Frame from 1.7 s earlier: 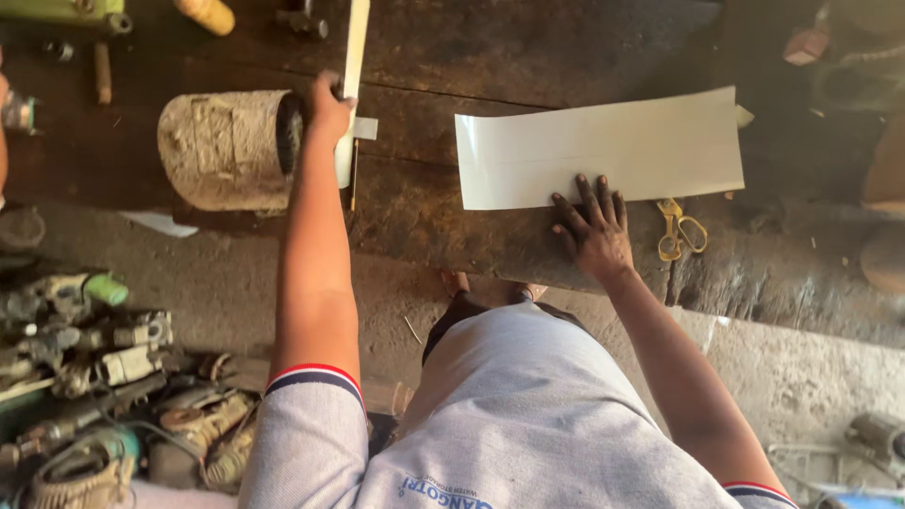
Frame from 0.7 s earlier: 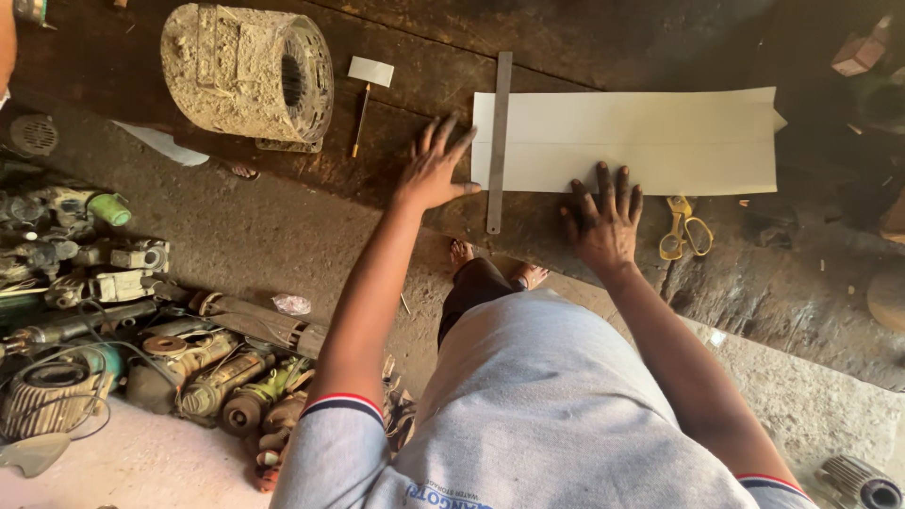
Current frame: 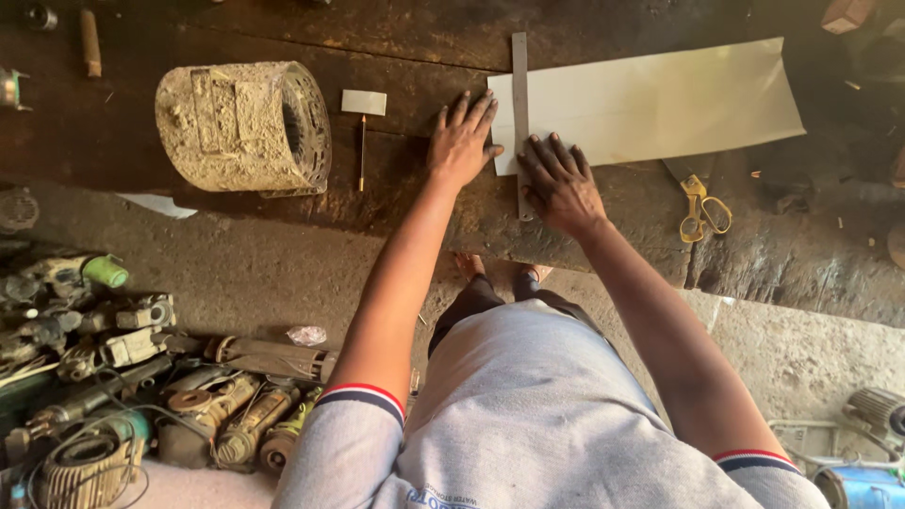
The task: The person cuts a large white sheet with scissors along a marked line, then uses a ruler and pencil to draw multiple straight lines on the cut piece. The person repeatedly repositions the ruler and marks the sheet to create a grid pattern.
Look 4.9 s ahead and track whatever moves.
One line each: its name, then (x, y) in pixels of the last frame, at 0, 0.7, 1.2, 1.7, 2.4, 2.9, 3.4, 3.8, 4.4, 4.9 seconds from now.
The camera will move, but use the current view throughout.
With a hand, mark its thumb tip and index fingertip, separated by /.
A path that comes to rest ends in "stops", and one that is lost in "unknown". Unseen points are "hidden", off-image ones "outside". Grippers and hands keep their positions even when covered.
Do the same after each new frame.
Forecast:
steel ruler: (522, 126) (516, 163) (515, 157) (515, 155) (514, 154) (512, 152) (509, 156) (504, 147) (512, 150) (506, 157)
pencil: (362, 153) (362, 153) (362, 153) (362, 153) (362, 153) (362, 153) (362, 153) (362, 153) (428, 161) (498, 169)
large white sheet: (643, 109) (653, 94) (657, 86) (658, 84) (660, 86) (658, 84) (653, 83) stops
left hand: (502, 149)/(494, 99) (507, 147)/(512, 98) (507, 139)/(499, 93) (508, 139)/(499, 92) (507, 140)/(498, 91) (508, 141)/(499, 89) (503, 137)/(499, 92) (496, 115)/(497, 71) (503, 136)/(497, 98) (498, 123)/(500, 93)
right hand: (525, 191)/(523, 151) (519, 189)/(525, 147) (518, 185)/(517, 147) (519, 183)/(517, 146) (517, 184)/(516, 146) (517, 182)/(516, 144) (514, 182)/(513, 144) (423, 213)/(421, 204) (413, 212)/(408, 201) (509, 213)/(491, 188)

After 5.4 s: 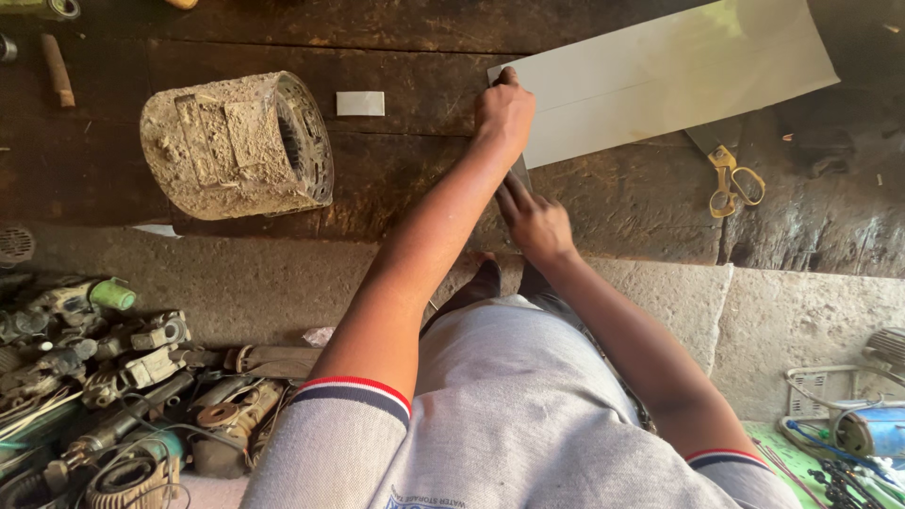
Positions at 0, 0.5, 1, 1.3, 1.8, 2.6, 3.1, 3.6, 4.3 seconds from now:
steel ruler: (518, 163) (513, 160) (507, 155) (505, 156) (505, 155) (479, 160) (464, 163) stops
pencil: (498, 147) (484, 119) (471, 94) (471, 102) (522, 132) (633, 198) (590, 175) (579, 171) (625, 153)
small white paper template: (361, 103) (361, 103) (361, 103) (361, 103) (361, 103) (361, 103) (437, 139) (523, 178) (522, 177)
left hand: (507, 116)/(504, 95) (508, 114)/(506, 104) (505, 117)/(501, 82) (502, 120)/(496, 90) (502, 114)/(500, 105) (468, 114)/(467, 96) (404, 106)/(407, 99) (523, 210)/(530, 194) (528, 203)/(528, 172)
right hand: (508, 209)/(497, 184) (479, 195)/(482, 180) (446, 141)/(448, 125) (447, 148)/(446, 132) (511, 231)/(496, 194) (622, 185)/(623, 190) (585, 188)/(586, 160) (585, 188)/(582, 166) (623, 163)/(613, 175)

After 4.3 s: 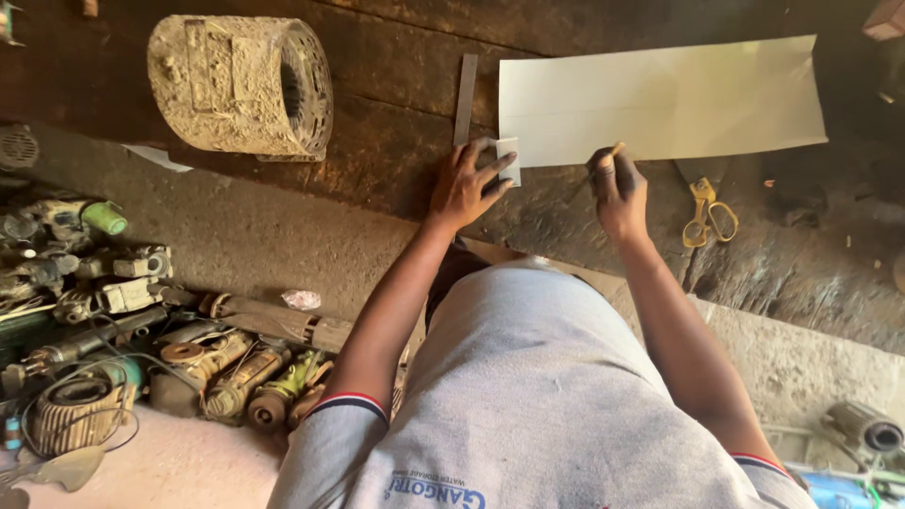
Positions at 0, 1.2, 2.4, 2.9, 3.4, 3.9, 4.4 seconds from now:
pencil: (612, 153) (555, 167) (555, 139) (555, 134) (558, 129) (544, 69) (540, 56)
small white paper template: (509, 161) (515, 158) (504, 84) (504, 71) (506, 64) stops
left hand: (509, 186)/(514, 154) (513, 181)/(512, 143) (503, 103)/(504, 68) (501, 88)/(503, 57) (503, 81)/(505, 51) stops
right hand: (603, 156)/(594, 168) (550, 165)/(548, 155) (550, 140)/(549, 127) (551, 133)/(551, 121) (554, 129)/(554, 117) (536, 67)/(538, 55) (528, 56)/(526, 46)

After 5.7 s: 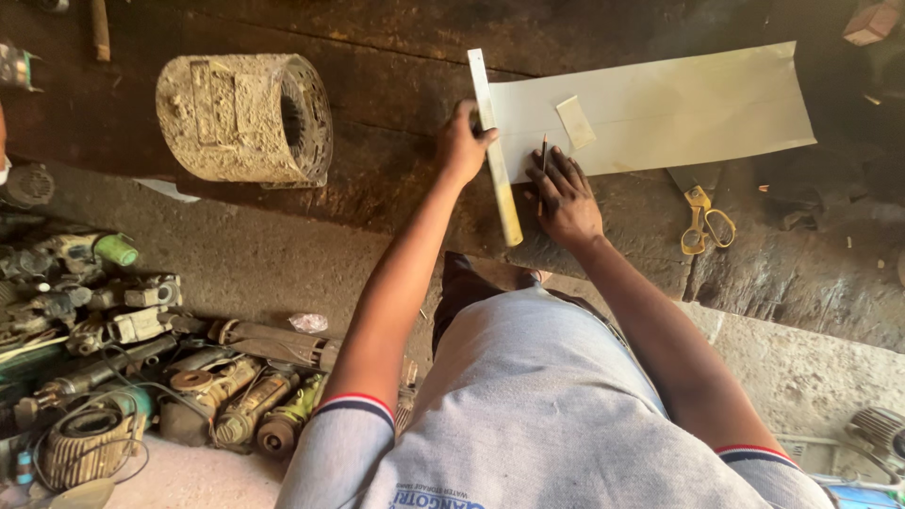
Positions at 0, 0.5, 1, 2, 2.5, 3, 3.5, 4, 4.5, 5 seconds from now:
pencil: (543, 161) (541, 156) (540, 153) (542, 152) (546, 170) (530, 182) (526, 159) (573, 146) (548, 200) (578, 207)
small white paper template: (575, 122) (575, 122) (575, 122) (575, 122) (575, 122) (575, 122) (575, 122) (561, 128) (534, 179) (533, 187)
left hand: (496, 135)/(476, 107) (505, 178)/(496, 99) (503, 180)/(494, 98) (502, 179)/(496, 97) (500, 181)/(493, 99) (497, 183)/(492, 100) (497, 178)/(493, 100) (494, 188)/(490, 111) (524, 205)/(531, 181) (530, 206)/(533, 176)
right hand: (529, 193)/(532, 168) (512, 214)/(531, 165) (511, 215)/(532, 165) (512, 213)/(533, 161) (544, 169)/(539, 155) (524, 195)/(516, 171) (511, 164)/(511, 139) (578, 170)/(558, 152) (542, 228)/(540, 209) (570, 207)/(567, 191)

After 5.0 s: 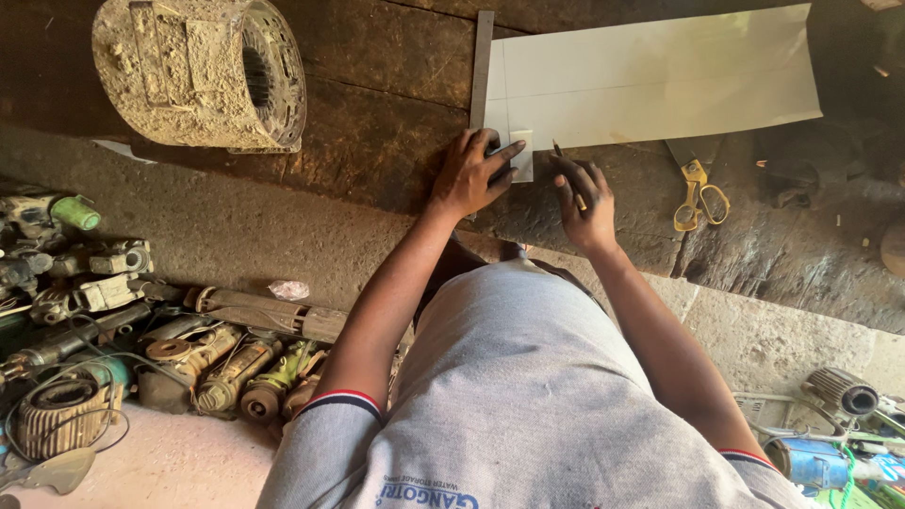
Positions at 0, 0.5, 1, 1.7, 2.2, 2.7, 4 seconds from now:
steel ruler: (478, 109) (478, 109) (478, 109) (478, 109) (478, 109) (478, 109) (501, 109)
pencil: (568, 175) (560, 174) (556, 162) (561, 136) (559, 129) (537, 46) (542, 131)
small white paper template: (522, 156) (521, 154) (521, 154) (513, 67) (512, 62) (509, 56) (589, 79)
large white sheet: (652, 81) (652, 81) (652, 81) (652, 81) (652, 81) (652, 81) (636, 90)
left hand: (518, 175)/(522, 143) (518, 173)/(522, 140) (514, 173)/(523, 137) (505, 83)/(510, 46) (505, 72)/(511, 39) (502, 69)/(508, 31) (505, 123)/(499, 52)
right hand: (560, 176)/(557, 158) (550, 172)/(547, 160) (547, 159)/(543, 153) (556, 137)/(556, 118) (553, 131)/(554, 112) (529, 49)/(529, 34) (507, 180)/(534, 129)

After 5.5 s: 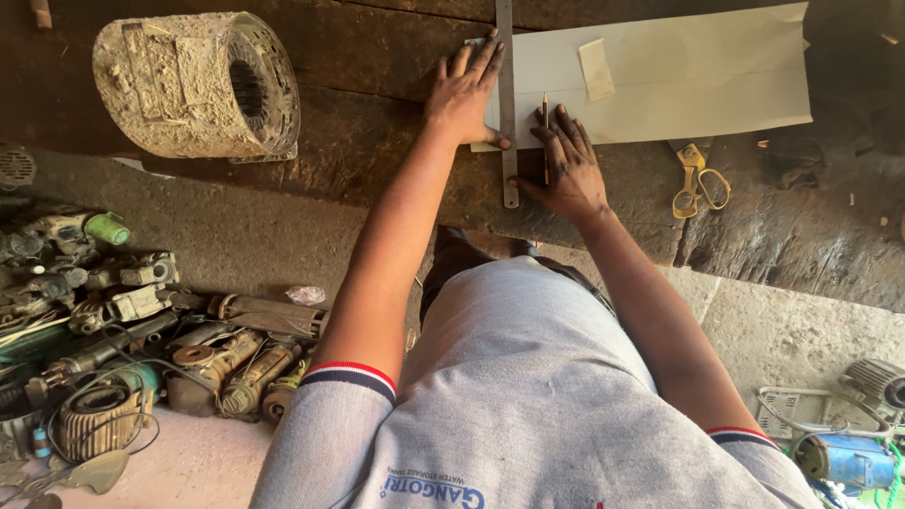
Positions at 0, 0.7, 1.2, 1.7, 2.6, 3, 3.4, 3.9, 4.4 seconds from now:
steel ruler: (508, 102) (505, 106) (500, 104) (503, 104) (459, 127) stops
pencil: (546, 124) (543, 134) (523, 164) (525, 86) (550, 181) (547, 176) (545, 174) (566, 169) (567, 178)
small white paper template: (597, 71) (597, 71) (597, 71) (597, 71) (536, 175) (533, 170) (532, 160) stops
large white sheet: (638, 79) (632, 88) (632, 88) (632, 88) (632, 88) (652, 97) (637, 95) stops
left hand: (501, 153)/(498, 44) (501, 153)/(497, 46) (496, 156)/(490, 48) (495, 156)/(494, 52) (474, 159)/(475, 133) (520, 174)/(528, 158) (521, 180)/(528, 157) (525, 179)/(530, 146) (524, 175)/(529, 142)
right hand: (514, 181)/(538, 127) (533, 154)/(540, 112) (523, 183)/(515, 145) (518, 105)/(512, 69) (551, 202)/(540, 187) (542, 203)/(543, 177) (541, 207)/(545, 172) (556, 193)/(561, 161) (557, 176)/(559, 164)

